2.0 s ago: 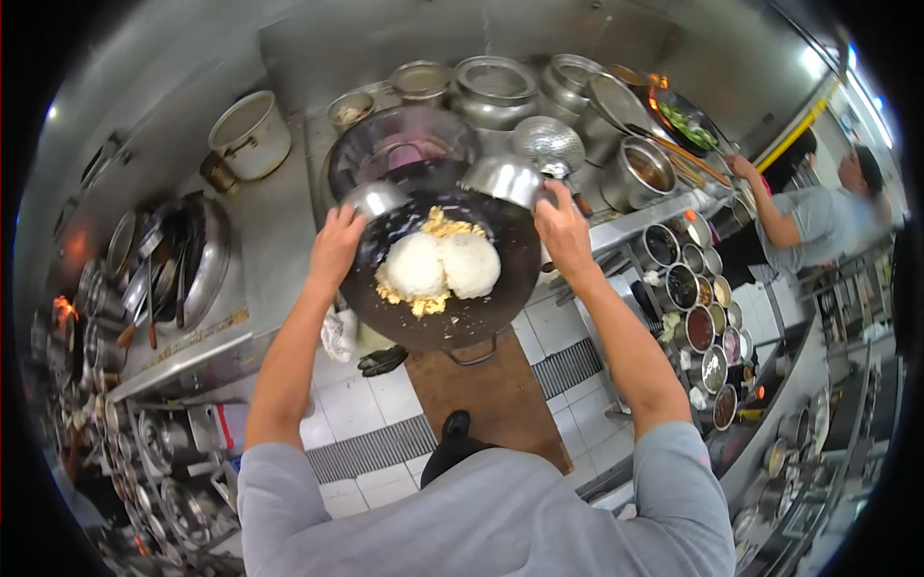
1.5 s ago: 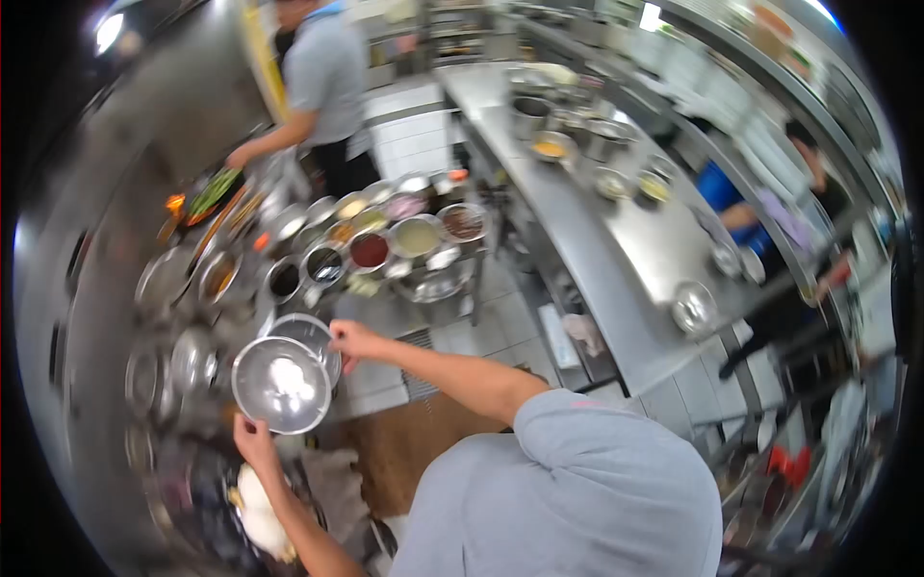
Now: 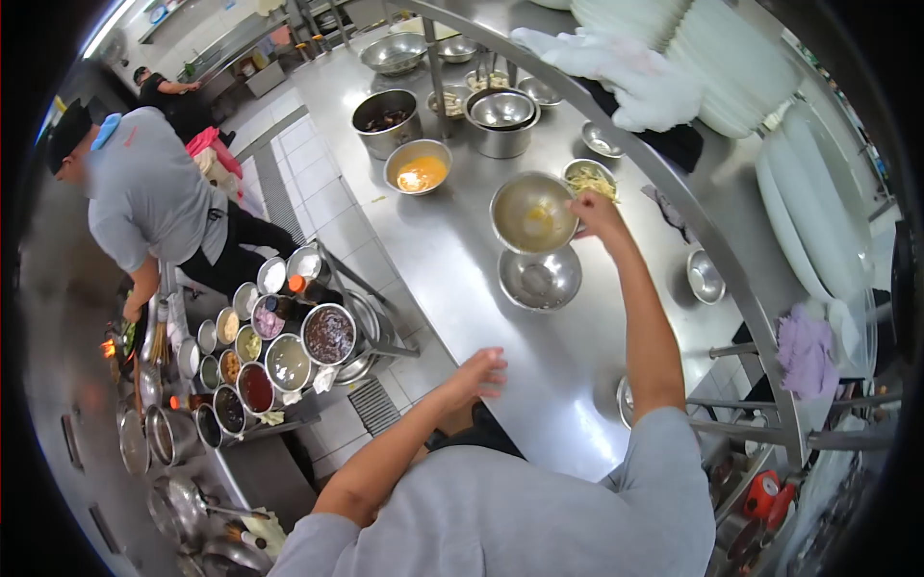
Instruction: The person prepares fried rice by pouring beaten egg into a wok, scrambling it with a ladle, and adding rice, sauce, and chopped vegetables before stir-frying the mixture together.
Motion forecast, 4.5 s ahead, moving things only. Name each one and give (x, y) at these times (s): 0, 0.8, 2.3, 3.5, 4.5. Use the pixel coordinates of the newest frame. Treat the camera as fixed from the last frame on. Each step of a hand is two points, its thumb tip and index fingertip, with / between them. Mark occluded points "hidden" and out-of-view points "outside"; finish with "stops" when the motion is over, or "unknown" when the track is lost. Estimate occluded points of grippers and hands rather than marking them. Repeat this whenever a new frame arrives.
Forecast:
steel bowl with egg residue: (534, 212) (472, 187) stops
white oval plate: hidden (831, 192) (517, 325) (557, 256) (552, 264)
white oval plate: hidden hidden (879, 248) (539, 421) (561, 372)
left hand: (493, 349)/(500, 349) (487, 330)/(486, 306) (473, 338)/(480, 298) (530, 303)/(535, 288) (519, 388)/(510, 343)
right hand: (567, 198)/(575, 210) (838, 212)/(865, 185) (729, 315)/(762, 279) (538, 474)/(573, 453) (611, 201)/(608, 205)

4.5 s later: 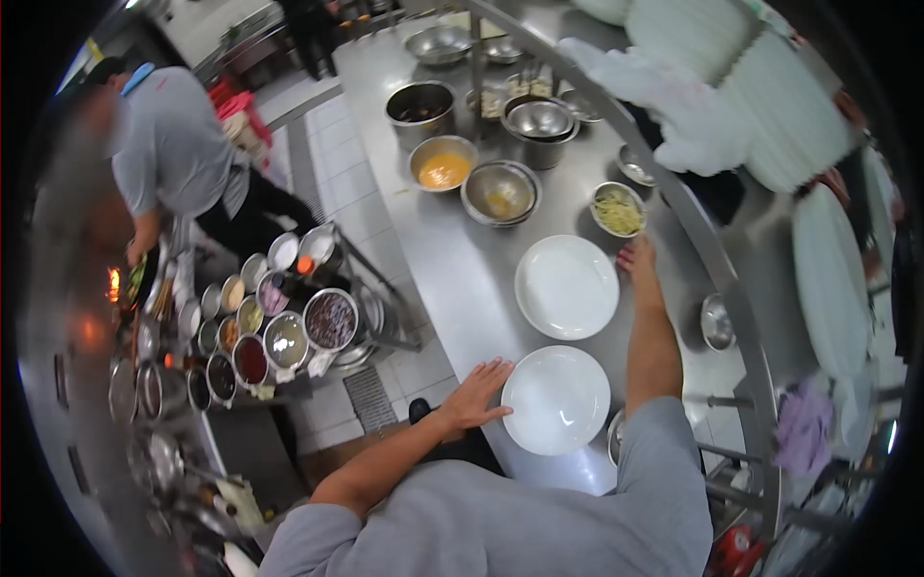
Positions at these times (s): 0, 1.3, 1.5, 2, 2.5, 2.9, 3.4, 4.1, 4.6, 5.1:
black wok: hidden outside outside outside outside outside outside (242, 574) (241, 576) (213, 573)
sauce bottle with orange cap: (318, 274) (318, 274) (311, 265) (206, 256) (211, 550) outside (223, 570) (256, 255) (315, 261) (278, 329)
left hand: (511, 408)/(510, 361) (348, 569)/(345, 566) outside outside outside outside outside outside (260, 576)/outside outside
right hand: (637, 230)/(634, 234) (321, 282)/(336, 246) (303, 286)/(303, 261) (204, 278)/(203, 268) (223, 550)/(201, 539) outside outside/(225, 561) (242, 280)/(252, 252) (306, 284)/(307, 255) (274, 352)/(265, 337)

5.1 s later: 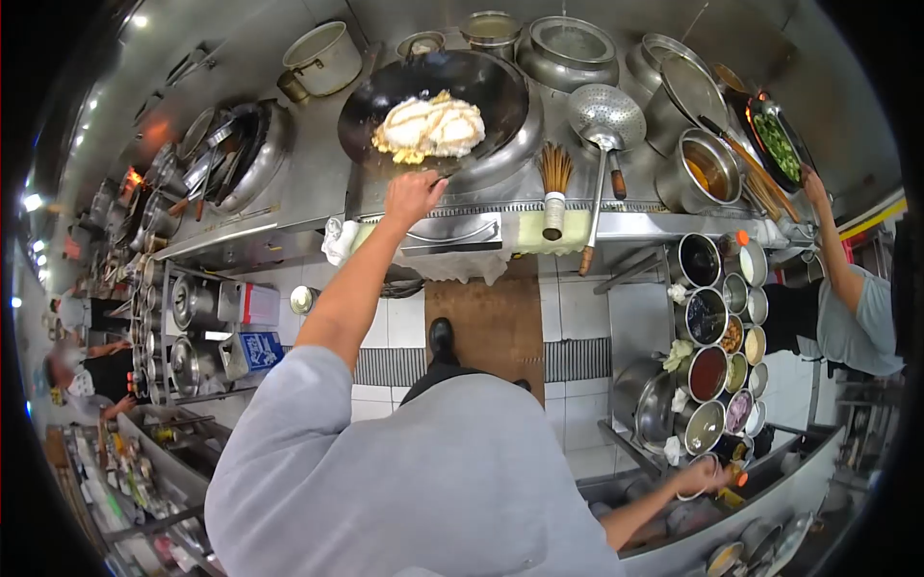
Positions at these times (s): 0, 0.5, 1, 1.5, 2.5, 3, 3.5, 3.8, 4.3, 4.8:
black wok: (433, 115) (444, 97) stops
long steel ladle: (601, 180) (601, 180) (601, 180) (601, 180) (589, 96) (558, 90) (643, 133) (658, 138) (587, 192) (558, 220)
white cloth: (339, 238) (339, 238) (339, 238) (339, 238) (423, 161) (338, 225) (341, 242) stops
grey towel: (455, 265) (450, 272) (444, 279) (439, 286) hidden hidden hidden hidden (472, 267) (472, 267)
left hand: (446, 179)/(431, 184) (430, 160)/(425, 137) (402, 268)/(399, 262) (355, 259)/(344, 260) (396, 144)/(419, 145) (336, 218)/(322, 201) (383, 242)/(385, 224) (558, 292)/(570, 270) (532, 336)/(523, 329) (488, 345)/(472, 339)
right hand: (715, 462)/(729, 465) (472, 298)/(490, 285) (514, 292)/(532, 286) (451, 287)/(456, 288) (555, 147)/(560, 158) (501, 177)/(512, 174) (542, 208)/(550, 219) (561, 229)/(570, 230) (668, 448)/(660, 445) (676, 361)/(684, 365)

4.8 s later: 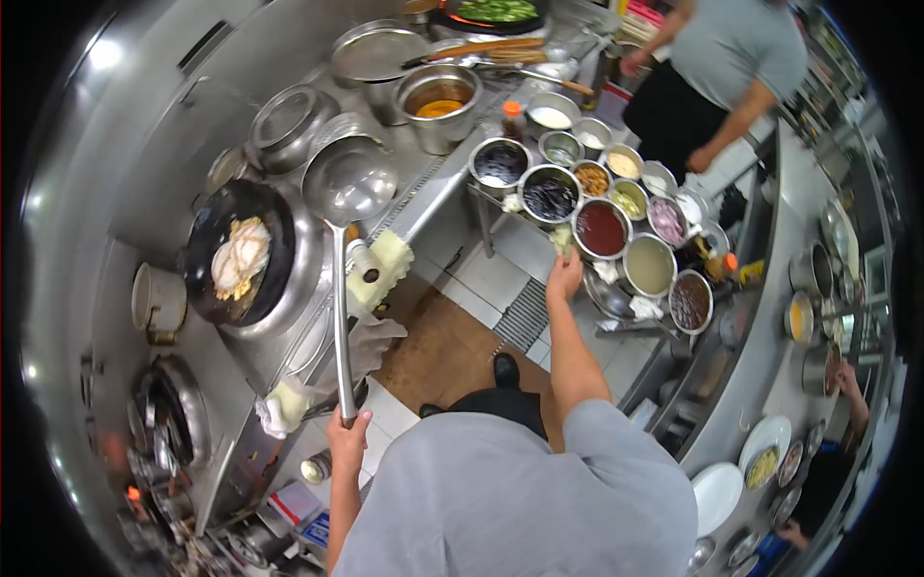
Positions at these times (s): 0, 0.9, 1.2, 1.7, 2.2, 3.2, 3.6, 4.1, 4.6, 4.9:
long steel ladle: (341, 274) (263, 256) (264, 180) (308, 227) (247, 253) (175, 258) (218, 284) (203, 245) (172, 241) (187, 233)
pale yellow-green rag: (562, 239) (549, 233) (345, 268) (252, 196) (415, 312) (543, 256) (543, 256) hidden hidden hidden
left hand: (369, 407)/(358, 413) (314, 390)/(310, 393) (304, 336)/(299, 334) (319, 369)/(308, 375) (286, 369)/(279, 371) (221, 333)/(225, 339) (221, 318)/(227, 326) (246, 417)/(249, 413) (277, 443)/(275, 443) (290, 456)/(288, 456)
right hand: (560, 252)/(572, 246) (544, 232)/(546, 233) (355, 275)/(347, 249) (229, 190)/(247, 174) (420, 310)/(419, 301) (241, 317)/(230, 280) (238, 316)/(242, 303) (174, 262)/(177, 240) (109, 240)/(115, 235) (127, 238)/(133, 231)

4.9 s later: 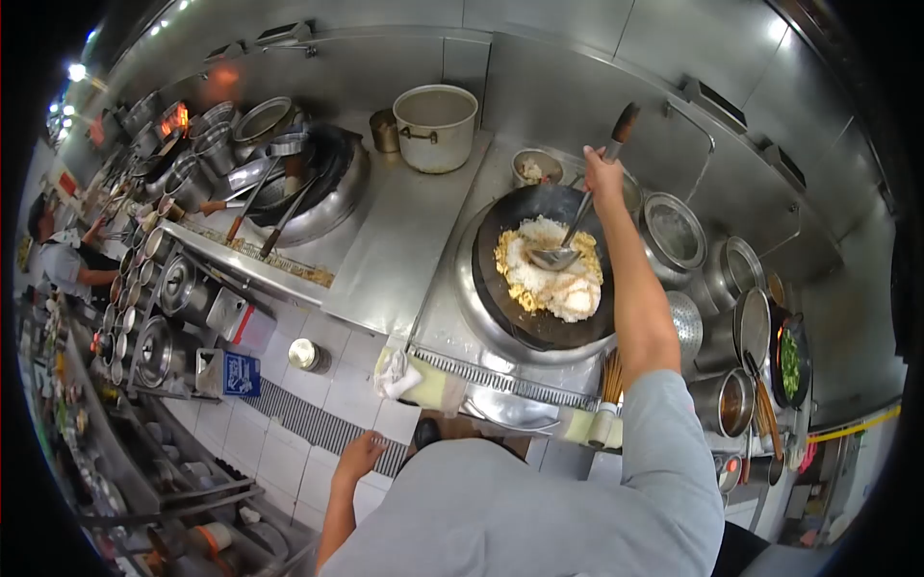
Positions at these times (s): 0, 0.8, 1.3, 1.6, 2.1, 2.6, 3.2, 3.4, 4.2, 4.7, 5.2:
long steel ladle: (582, 209) (605, 267) (576, 238) (593, 221) (647, 247) (613, 275) (589, 300) (622, 282) (603, 225) (609, 276) (573, 295)
white cloth: (399, 375) (399, 375) (399, 360) (445, 369) (510, 330) (506, 339) (486, 351) (480, 346) (508, 326) (493, 334) (488, 332)
left hand: (385, 442)/(378, 433) (398, 394)/(383, 361) (402, 368)/(396, 345) (446, 355)/(457, 353) (513, 307)/(520, 318) (516, 328)/(514, 328) (491, 352)/(492, 336) (487, 346)/(485, 331) (520, 320)/(518, 320) (503, 323)/(504, 321) (492, 334)/(493, 326)
right hand: (585, 137)/(597, 148) (629, 203)/(631, 210) (582, 193)/(589, 206) (598, 173)/(605, 187) (648, 205)/(654, 220) (640, 225)/(644, 249) (624, 261)/(628, 281) (683, 230)/(684, 252) (598, 191)/(605, 206) (648, 237)/(649, 259) (608, 262)/(610, 283)

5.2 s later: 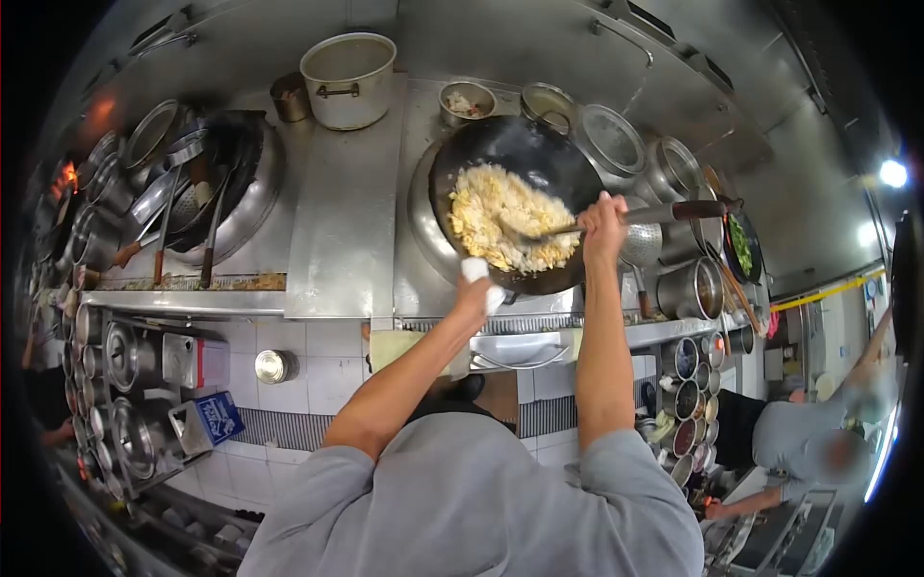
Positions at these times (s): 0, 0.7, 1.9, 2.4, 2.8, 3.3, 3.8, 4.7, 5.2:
black wok: (517, 205) (519, 203) (518, 190) (532, 182) (532, 182) (529, 187) (521, 203) (514, 210) (519, 214)
long steel ladle: (577, 226) (577, 228) (571, 204) (571, 153) (564, 133) (603, 185) (581, 214) (589, 217) (613, 186)
white cloth: (482, 283) (479, 279) (488, 265) (384, 348) (419, 327) (490, 266) (484, 274) (476, 306) (462, 314)
left hand: (490, 284)/(487, 275) (489, 272)/(487, 266) (497, 259)/(493, 250) (392, 337)/(389, 330) (408, 301)/(425, 303) (499, 254)/(499, 259) (492, 269)/(490, 262) (486, 305)/(484, 295) (483, 299)/(485, 285)
right hand: (607, 189)/(612, 209) (600, 184)/(603, 203) (584, 163)/(589, 176) (563, 113)/(569, 123) (555, 90)/(555, 97) (606, 152)/(611, 164) (600, 173)/(604, 191) (608, 188)/(615, 204) (648, 141)/(655, 160)

